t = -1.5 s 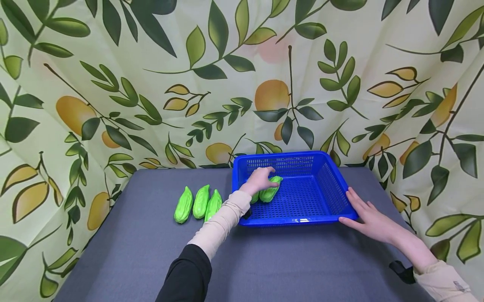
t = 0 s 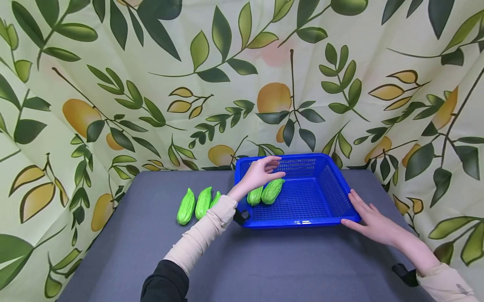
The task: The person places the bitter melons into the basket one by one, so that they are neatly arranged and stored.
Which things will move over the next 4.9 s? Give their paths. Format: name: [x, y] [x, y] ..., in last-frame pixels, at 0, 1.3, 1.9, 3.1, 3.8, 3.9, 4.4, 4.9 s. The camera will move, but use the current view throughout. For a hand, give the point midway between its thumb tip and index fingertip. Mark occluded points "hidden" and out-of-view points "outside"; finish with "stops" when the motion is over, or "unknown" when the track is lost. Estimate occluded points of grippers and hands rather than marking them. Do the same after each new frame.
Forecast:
left hand: [287, 167] [260, 170] [238, 173] [202, 179] [175, 189] [173, 191] [178, 202] [183, 208]

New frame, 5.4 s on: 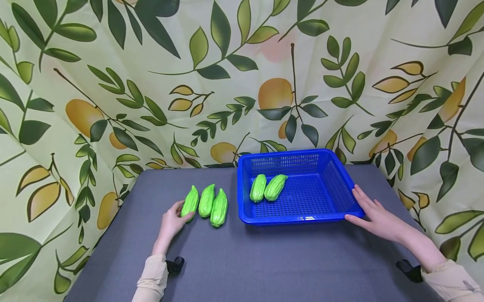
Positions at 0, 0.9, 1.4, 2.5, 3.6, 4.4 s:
green bitter melon: [190, 203] [188, 194] [195, 184] [215, 164] [257, 162] [269, 154]
left hand: [189, 208] [188, 199] [194, 190] [215, 170] [257, 168] [270, 157]

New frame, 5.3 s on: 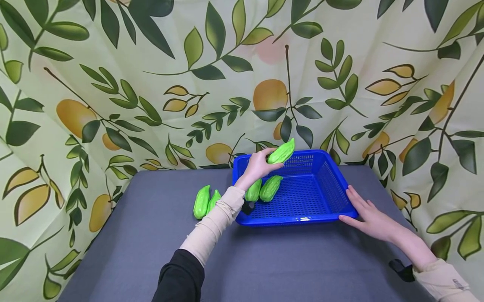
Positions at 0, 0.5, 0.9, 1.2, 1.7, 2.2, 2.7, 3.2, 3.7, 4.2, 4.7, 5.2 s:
green bitter melon: [281, 153] [290, 158] [291, 161] [290, 163] [290, 171] [292, 178] [291, 180] [289, 182] [289, 184] stops
left hand: [284, 157] [292, 162] [293, 165] [293, 165] [293, 174] [295, 181] [294, 183] [291, 185] [288, 192] [288, 190] [291, 174] [288, 164]

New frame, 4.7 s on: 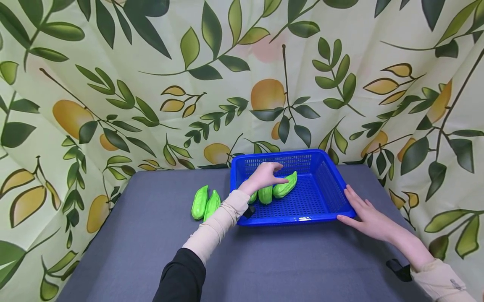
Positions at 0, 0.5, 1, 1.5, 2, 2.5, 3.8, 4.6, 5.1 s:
left hand: [289, 174] [286, 164] [280, 164] [277, 166] [266, 168] [255, 170] [219, 179] [194, 187] [191, 198]

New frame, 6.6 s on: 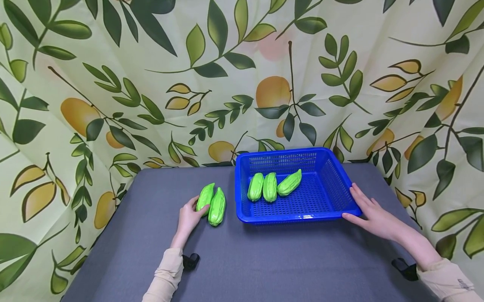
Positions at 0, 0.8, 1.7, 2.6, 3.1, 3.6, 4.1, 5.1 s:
green bitter melon: [205, 199] [199, 197] [204, 180] [220, 171] [238, 171] [247, 162] [259, 160] [275, 152]
left hand: [205, 202] [198, 200] [204, 182] [220, 175] [238, 173] [247, 166] [259, 163] [276, 154]

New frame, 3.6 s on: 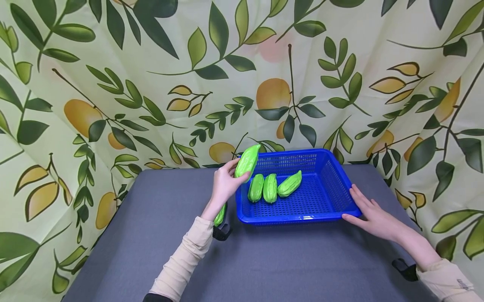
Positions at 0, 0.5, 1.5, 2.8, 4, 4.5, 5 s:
green bitter melon: [247, 163] [259, 160] [275, 153] [291, 156] [304, 167] [305, 173] [306, 180]
left hand: [247, 166] [259, 164] [277, 155] [294, 159] [307, 170] [307, 176] [309, 182]

